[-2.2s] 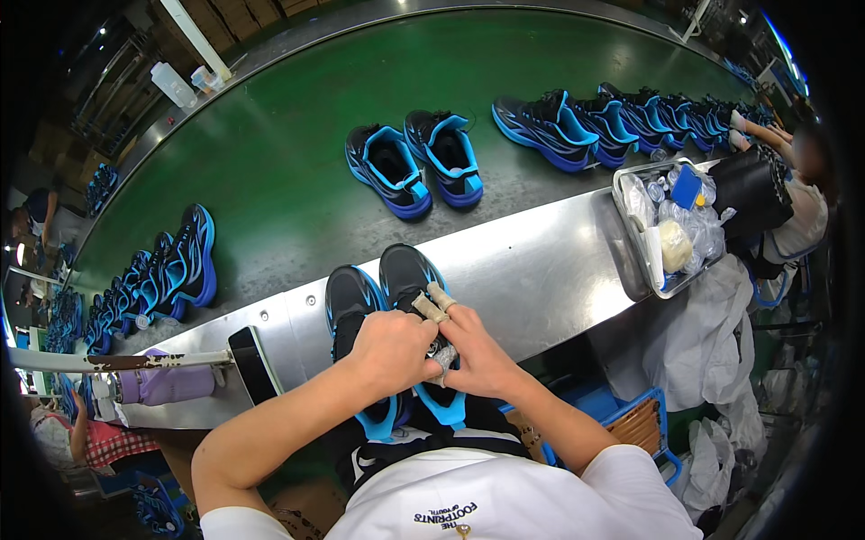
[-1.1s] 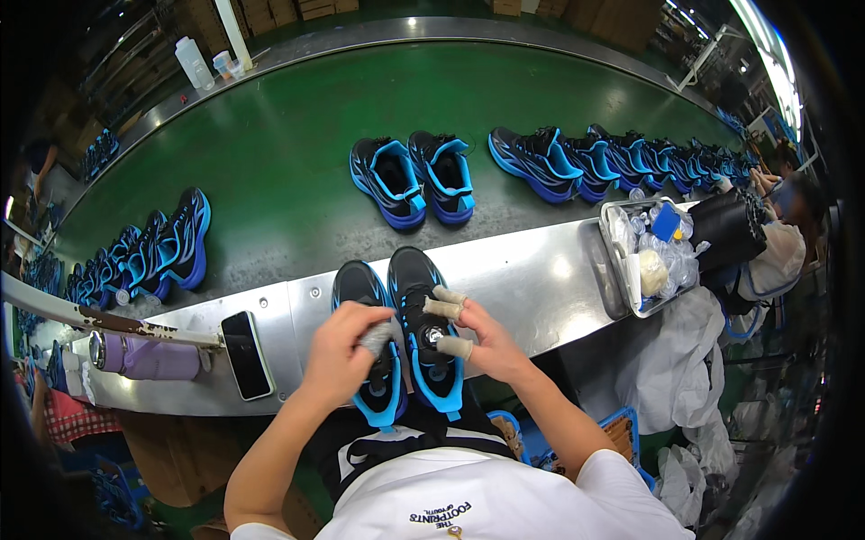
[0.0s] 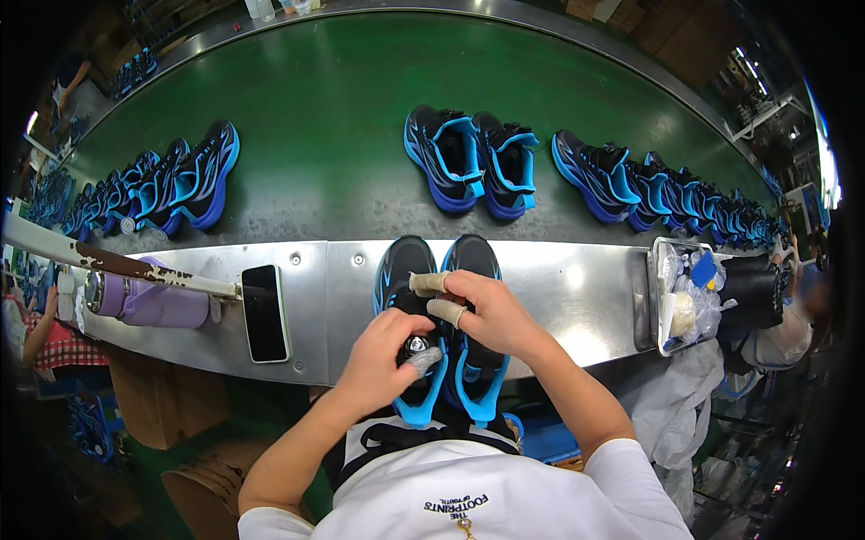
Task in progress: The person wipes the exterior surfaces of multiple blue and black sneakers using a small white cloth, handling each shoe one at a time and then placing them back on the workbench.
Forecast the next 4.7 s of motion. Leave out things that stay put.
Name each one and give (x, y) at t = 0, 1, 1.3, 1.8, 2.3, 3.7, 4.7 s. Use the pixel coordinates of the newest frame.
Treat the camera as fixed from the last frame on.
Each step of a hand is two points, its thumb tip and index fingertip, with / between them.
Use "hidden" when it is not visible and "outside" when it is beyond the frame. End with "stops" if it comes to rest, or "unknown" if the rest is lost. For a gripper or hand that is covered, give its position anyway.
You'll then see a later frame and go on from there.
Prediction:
black and blue sneaker: (411, 331) (411, 326) (407, 328) (421, 326) (331, 267) (259, 176) (259, 176)
black and blue sneaker: (476, 328) (476, 328) (476, 328) (488, 336) (417, 266) (307, 147) (307, 147)
black and blue sneaker: (443, 159) (443, 159) (443, 159) (443, 159) (443, 159) (432, 322) (426, 311)
black and blue sneaker: (506, 166) (506, 166) (506, 166) (506, 166) (506, 166) (489, 309) (484, 298)
left hand: (423, 358)/(427, 326) (401, 385)/(414, 378) (400, 389)/(413, 381) (464, 447)/(485, 411) (433, 343)/(406, 312) (450, 334)/(472, 298) (496, 371)/(489, 311)
right hand: (438, 310)/(423, 283) (411, 362)/(394, 324) (407, 367)/(396, 336) (453, 357)/(444, 309) (591, 255)/(582, 234) (538, 296)/(535, 268) (492, 370)/(504, 306)

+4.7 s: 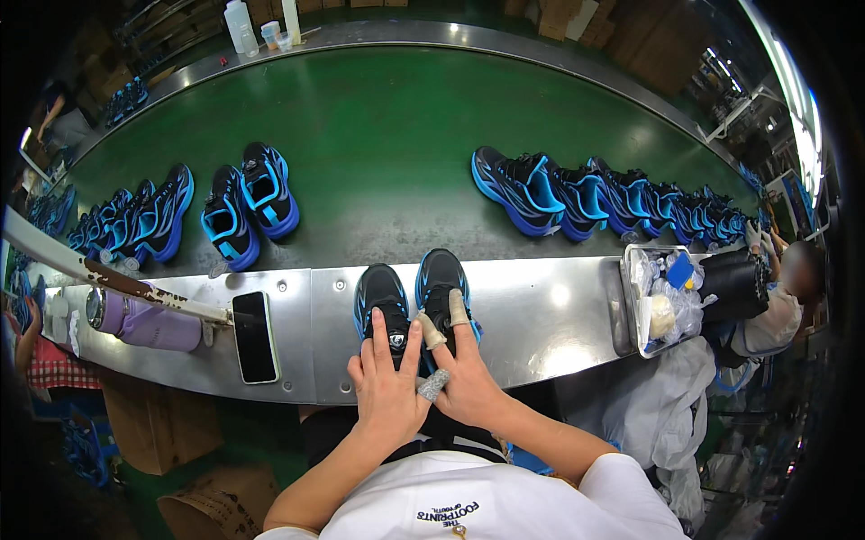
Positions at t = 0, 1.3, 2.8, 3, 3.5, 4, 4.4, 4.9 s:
black and blue sneaker: (445, 317) (450, 319) (460, 313) (463, 313) (468, 311) (463, 310) (465, 315) (475, 312)
left hand: (429, 376)/(413, 322) (397, 344)/(402, 307) (490, 333)/(498, 327) (494, 335)/(503, 333) (490, 334)/(499, 330) (480, 333)/(491, 331) (486, 339)/(497, 339) (503, 301)/(491, 295)
right hand: (425, 375)/(424, 317) (452, 325)/(440, 301) (487, 310)/(473, 286) (494, 317)/(478, 295) (495, 309)/(478, 281) (486, 308)/(472, 285) (487, 316)/(474, 281) (503, 318)/(506, 263)

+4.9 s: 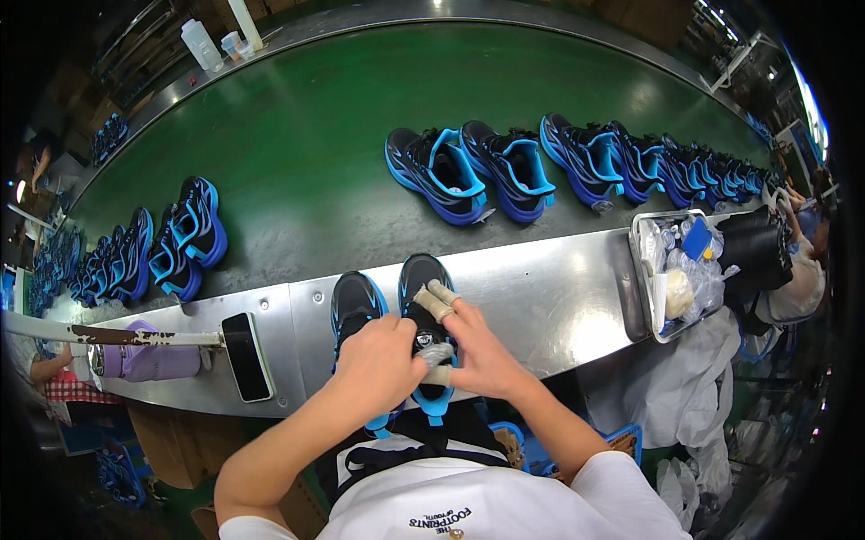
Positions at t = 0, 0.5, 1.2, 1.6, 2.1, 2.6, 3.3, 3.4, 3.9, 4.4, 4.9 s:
black and blue sneaker: (362, 348) (362, 348) (362, 348) (362, 348) (366, 352) (367, 349) (360, 351) (358, 350) (349, 352) (335, 354) (321, 361)
black and blue sneaker: (428, 335) (436, 328) (437, 335) (429, 336) (416, 344) (413, 336) (413, 336) (413, 336) (413, 336) (413, 336) (391, 337)
black and blue sneaker: (508, 171) (508, 171) (508, 171) (508, 171) (508, 171) (508, 171) (508, 171) (508, 171) (508, 171) (508, 171) (367, 181)
left hand: (420, 352)/(408, 342) (457, 337)/(438, 328) (446, 357)/(458, 328) (398, 357)/(437, 337) (312, 382)/(318, 356) (302, 364)/(308, 333) (315, 364)/(308, 335) (313, 361)/(308, 333) (299, 369)/(284, 346) (289, 379)/(294, 362) (351, 449)/(363, 416)
right hand: (424, 371)/(427, 297) (454, 351)/(451, 283) (455, 370)/(456, 299) (429, 349)/(428, 299) (337, 313)/(334, 272) (290, 305)/(286, 278) (297, 300)/(290, 279) (294, 300)/(287, 279) (280, 305)/(272, 284) (279, 306)/(274, 287) (317, 211)/(320, 187)

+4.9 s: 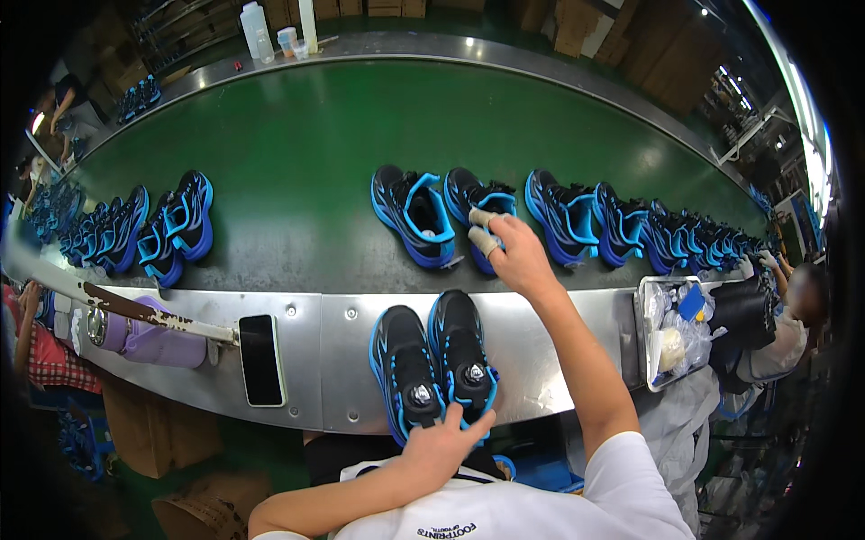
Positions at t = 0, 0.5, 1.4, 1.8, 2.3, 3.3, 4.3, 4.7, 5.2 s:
black and blue sneaker: (407, 371) (291, 212) (226, 245) stops
black and blue sneaker: (462, 356) (354, 208) (260, 233) stops
black and blue sneaker: (414, 216) (428, 200) (430, 363) (394, 379) (343, 372) (354, 384) (342, 366) (333, 359) (334, 362)
black and blue sneaker: (480, 216) (497, 201) (497, 349) (466, 364) (407, 360) (411, 361) (397, 363) (460, 371) (460, 371)
left hand: (462, 448)/(484, 415) (323, 232)/(321, 213) (463, 434)/(473, 397) (388, 381)/(386, 360) (337, 388)/(354, 372) (366, 411)/(374, 388) (346, 395)/(325, 359) (303, 379)/(312, 353) (295, 376)/(296, 365)
right hand: (478, 235)/(477, 215) (464, 254)/(463, 211) (492, 433)/(474, 406) (486, 381)/(474, 350) (422, 376)/(397, 349) (421, 381)/(394, 355) (403, 391)/(380, 361) (367, 364)/(333, 341) (353, 367)/(323, 357)

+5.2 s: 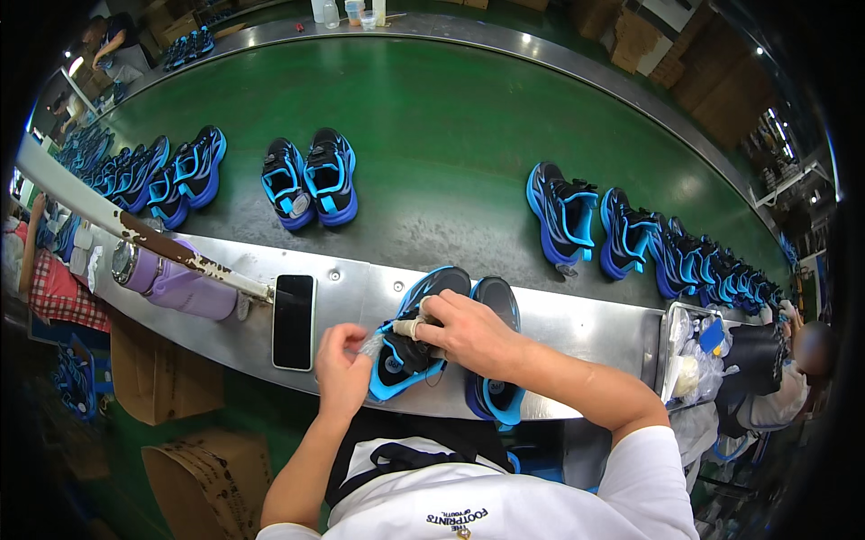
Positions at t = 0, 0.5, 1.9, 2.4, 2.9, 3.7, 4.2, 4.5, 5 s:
black and blue sneaker: (416, 335) (430, 338) (438, 352) (449, 354) (468, 364) (474, 369) (483, 369) (450, 353) (472, 372)
black and blue sneaker: (495, 352) (495, 352) (495, 352) (495, 352) (495, 352) (495, 352) (495, 352) (542, 359) (581, 375)
left hand: (361, 347)/(363, 334) (413, 377)/(406, 379) (438, 392)/(448, 399) (439, 377)/(426, 362) (486, 395)/(477, 364) (492, 395)/(493, 379) (483, 438)/(495, 424) (475, 422)/(480, 388) (561, 437)/(575, 424)
right hand: (439, 343)/(409, 328) (433, 363)/(394, 334) (443, 369)/(401, 326) (453, 289)/(449, 250) (428, 312)/(417, 284) (439, 301)/(432, 282) (510, 260)/(498, 252) (559, 349)/(553, 330) (587, 397)/(577, 383)

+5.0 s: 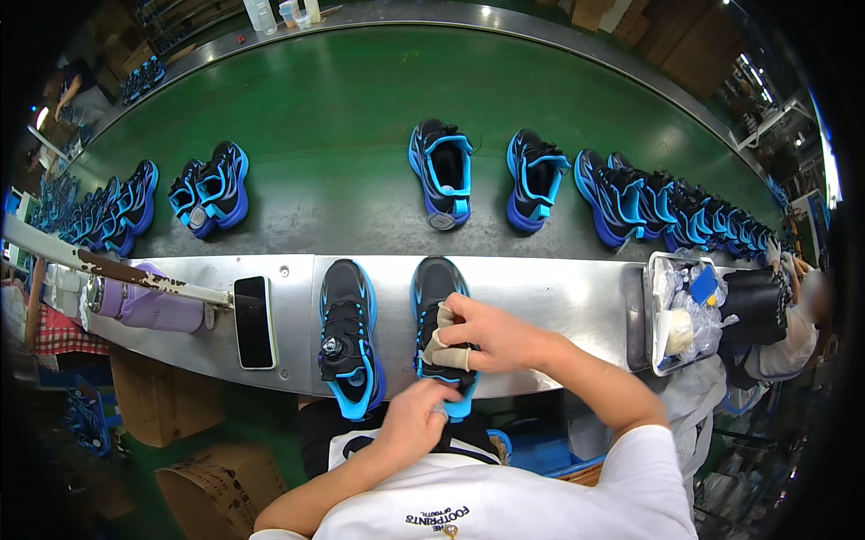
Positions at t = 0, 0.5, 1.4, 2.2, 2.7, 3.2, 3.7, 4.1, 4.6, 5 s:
black and blue sneaker: (350, 337) (350, 337) (350, 337) (350, 337) (350, 337) (350, 337) (350, 337) (350, 337) (323, 342) (296, 324)
black and blue sneaker: (443, 337) (461, 350) (460, 355) (457, 358) (452, 354) (451, 355) (449, 350) (448, 353) (441, 357) (441, 357)
left hand: (432, 410)/(450, 396) (440, 391)/(445, 391) (439, 399)/(461, 389) (453, 402)/(468, 400) (438, 400)/(458, 396) (438, 399)/(459, 395) (441, 390)/(459, 392) (442, 398)/(459, 397) (315, 365)/(305, 335) (275, 331)/(272, 316)
right hand: (449, 363)/(436, 346) (478, 384)/(450, 348) (458, 390)/(434, 346) (453, 394)/(426, 354) (448, 389)/(420, 353) (456, 385)/(425, 350) (454, 377)/(428, 340) (444, 386)/(423, 355) (365, 300)/(359, 274) (265, 274)/(263, 253)

